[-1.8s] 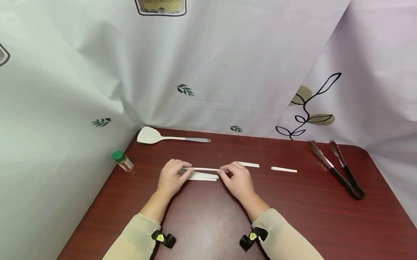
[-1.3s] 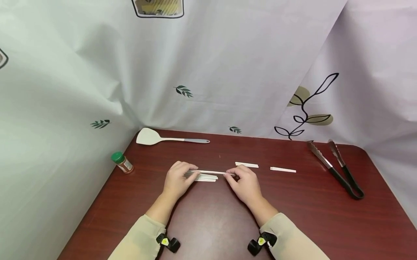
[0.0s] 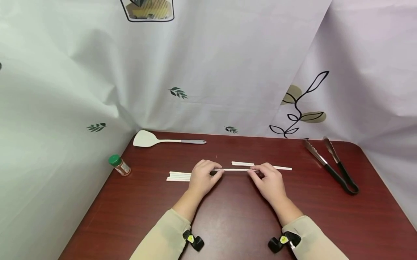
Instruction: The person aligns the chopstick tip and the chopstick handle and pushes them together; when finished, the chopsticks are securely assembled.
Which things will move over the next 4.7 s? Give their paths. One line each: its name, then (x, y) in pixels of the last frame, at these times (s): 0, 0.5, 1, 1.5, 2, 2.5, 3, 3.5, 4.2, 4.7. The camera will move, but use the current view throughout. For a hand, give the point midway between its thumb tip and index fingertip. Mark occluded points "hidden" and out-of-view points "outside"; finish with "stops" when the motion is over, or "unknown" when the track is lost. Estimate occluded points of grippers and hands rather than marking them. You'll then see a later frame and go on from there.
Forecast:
white chopstick handle: (225, 170) (233, 169) (243, 169) (247, 170) (248, 172) (250, 175) stops
white chopstick tip: (247, 170) (256, 170) (266, 170) (266, 171) (265, 174) (263, 176) stops
left hand: (220, 170) (229, 170) (239, 170) (246, 171) (249, 174) (249, 177) stops
right hand: (248, 172) (257, 171) (266, 171) (264, 172) (261, 175) stops

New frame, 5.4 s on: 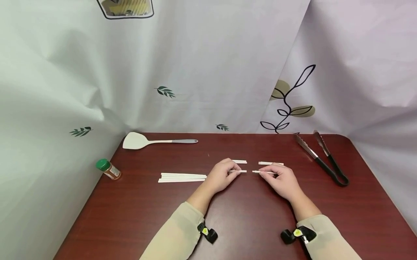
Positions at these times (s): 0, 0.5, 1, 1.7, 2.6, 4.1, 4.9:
white chopstick handle: (237, 171) (236, 165) (236, 163) (240, 163) (240, 163) (239, 163) (235, 164)
white chopstick tip: (264, 172) (268, 167) (269, 161) (268, 162) (268, 163) (268, 164) (268, 168)
left hand: (238, 174) (236, 167) (235, 164) (238, 164) (240, 164) (238, 164) (239, 160)
right hand: (259, 174) (263, 168) (267, 166) (266, 167) (266, 167) (266, 166) (266, 163)

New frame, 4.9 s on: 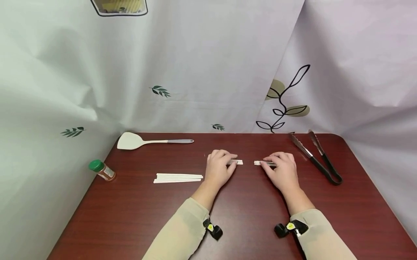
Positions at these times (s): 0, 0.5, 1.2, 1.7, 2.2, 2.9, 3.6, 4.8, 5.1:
left hand: (235, 160) (234, 161) (223, 165) (207, 168) (191, 167) (168, 166) (167, 163) (171, 177) (170, 178)
right hand: (262, 163) (257, 162) (243, 164) (231, 166) (215, 171) (193, 178) stops

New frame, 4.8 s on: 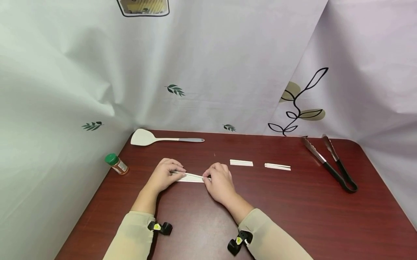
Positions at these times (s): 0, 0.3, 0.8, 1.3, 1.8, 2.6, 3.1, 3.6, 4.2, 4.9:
white chopstick handle: (182, 173) (181, 172) (182, 169) (185, 168) (187, 170) (196, 169) (204, 169) (215, 170) (228, 171) (241, 170)
white chopstick tip: (201, 177) (201, 175) (203, 172) (205, 173) (207, 174) (217, 172) (224, 172) (235, 172) (250, 173) (264, 173)
left hand: (181, 175) (181, 175) (180, 172) (182, 168) (184, 170) (193, 169) (200, 168) (210, 169) (225, 171) (237, 171)
right hand: (200, 180) (201, 178) (203, 174) (201, 175) (204, 176) (215, 174) (221, 174) (232, 173) (248, 173) (262, 174)

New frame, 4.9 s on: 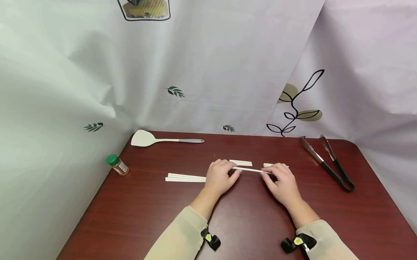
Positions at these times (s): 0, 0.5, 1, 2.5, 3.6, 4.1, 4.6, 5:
white chopstick handle: (240, 168) (248, 170) (249, 176) (250, 178) (247, 174) (248, 171) (249, 165) (249, 164)
white chopstick tip: (262, 171) (270, 172) (268, 178) (266, 179) (274, 173) (273, 168) (274, 162) (272, 163)
left hand: (237, 171) (244, 174) (249, 178) (248, 180) (247, 178) (246, 173) (246, 168) (246, 167)
right hand: (260, 174) (267, 176) (262, 180) (262, 182) (268, 177) (270, 174) (271, 167) (272, 169)

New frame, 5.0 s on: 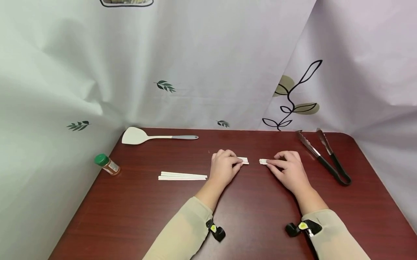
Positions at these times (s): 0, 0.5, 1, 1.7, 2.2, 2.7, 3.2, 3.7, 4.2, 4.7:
white chopstick tip: (266, 164) (264, 165) (265, 165) (265, 165) (265, 166) (271, 171) stops
left hand: (241, 164) (240, 163) (239, 163) (239, 162) (238, 161) (238, 163) (235, 166) (226, 172) (219, 179) (193, 176)
right hand: (268, 165) (266, 166) (267, 166) (268, 165) (267, 165) (261, 166) (249, 169) (237, 171) (223, 174) (206, 178)

